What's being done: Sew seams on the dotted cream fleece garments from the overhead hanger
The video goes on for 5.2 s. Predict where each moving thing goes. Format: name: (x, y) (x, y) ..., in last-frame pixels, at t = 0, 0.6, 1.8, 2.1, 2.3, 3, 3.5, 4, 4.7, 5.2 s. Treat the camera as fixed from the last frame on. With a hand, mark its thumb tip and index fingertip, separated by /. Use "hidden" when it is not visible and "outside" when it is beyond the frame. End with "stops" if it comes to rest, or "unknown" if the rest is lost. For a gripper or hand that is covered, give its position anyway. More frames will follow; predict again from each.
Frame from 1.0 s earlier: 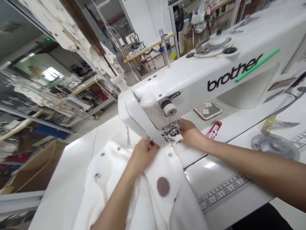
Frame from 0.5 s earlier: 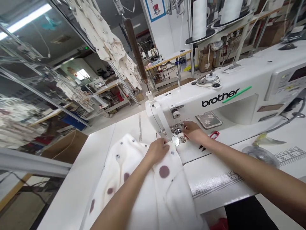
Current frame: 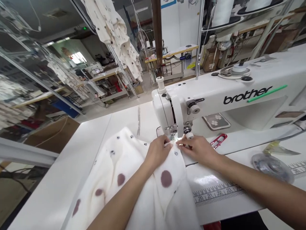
dotted cream fleece garment: (141, 188) (137, 167) (138, 173) (139, 176) (140, 176) (140, 181) (135, 199) hidden hidden outside
left hand: (169, 144)/(169, 145) (166, 141)/(167, 143) (166, 141)/(167, 142) (167, 139)/(167, 141) (169, 139)/(167, 142) (166, 139)/(165, 141) (165, 144)/(159, 148) outside outside outside
right hand: (179, 145)/(176, 145) (179, 146)/(174, 145) (180, 147)/(176, 146) (178, 147)/(177, 146) (179, 147)/(177, 145) (180, 148)/(178, 147) (175, 159)/(175, 166) outside outside (202, 229)/outside

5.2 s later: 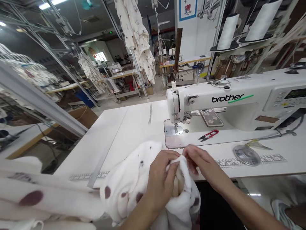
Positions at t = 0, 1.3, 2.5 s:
dotted cream fleece garment: (151, 185) (166, 162) (165, 163)
left hand: (174, 162)/(180, 163) (173, 128)/(174, 130) (172, 128)/(173, 128)
right hand: (184, 154)/(185, 164) (182, 130)/(182, 132) (182, 128)/(182, 131)

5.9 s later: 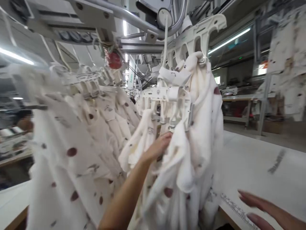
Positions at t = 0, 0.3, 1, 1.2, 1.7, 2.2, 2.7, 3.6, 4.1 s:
dotted cream fleece garment: (160, 169) (172, 154) (236, 184) outside outside outside outside outside outside
white plastic clip hanger: (165, 101) (175, 101) hidden hidden hidden (193, 98) hidden hidden hidden
left hand: (169, 137)/(170, 141) (158, 123)/(158, 121) unknown

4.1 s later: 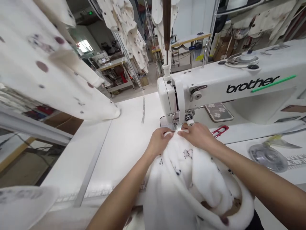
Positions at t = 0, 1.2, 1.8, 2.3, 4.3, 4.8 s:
dotted cream fleece garment: (194, 182) (191, 183) (189, 179) (189, 176) hidden hidden
left hand: (173, 134)/(174, 135) (170, 128)/(171, 130) (169, 126)/(171, 127) (170, 126)/(170, 127) unknown
right hand: (181, 132)/(183, 134) (184, 128)/(184, 130) (183, 124)/(183, 127) (183, 122)/(184, 125) unknown

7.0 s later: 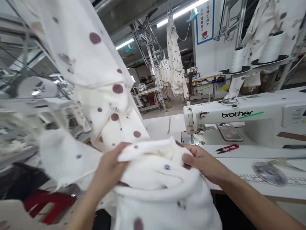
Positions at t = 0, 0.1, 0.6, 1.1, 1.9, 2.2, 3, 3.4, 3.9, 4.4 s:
dotted cream fleece garment: (160, 185) (172, 185) (189, 185) (192, 192) (196, 175) (193, 169) (196, 167) (196, 165) (196, 172) (197, 173)
left hand: (132, 160)/(137, 149) (150, 161)/(152, 146) (188, 159)/(197, 161) (188, 167)/(194, 169) (194, 147)/(196, 144) (192, 140)/(191, 143) (189, 137)/(191, 139) (189, 137)/(190, 138) (189, 137)/(190, 138) (188, 135)/(190, 135)
right hand: (182, 157)/(178, 163) (186, 156)/(188, 165) (198, 158)/(191, 154) (191, 162)/(196, 166) (197, 146)/(194, 149) (194, 140)/(196, 145) (199, 139)/(199, 141) (200, 140)/(199, 141) (198, 138)/(199, 141) (197, 136)/(199, 140)

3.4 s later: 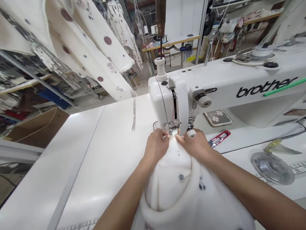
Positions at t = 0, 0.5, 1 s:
dotted cream fleece garment: (184, 188) (185, 199) (186, 198)
left hand: (166, 137)/(167, 138) (165, 136)/(167, 137) (164, 133)/(166, 132)
right hand: (183, 138)/(181, 140) (180, 134)/(181, 138) (178, 132)/(179, 135)

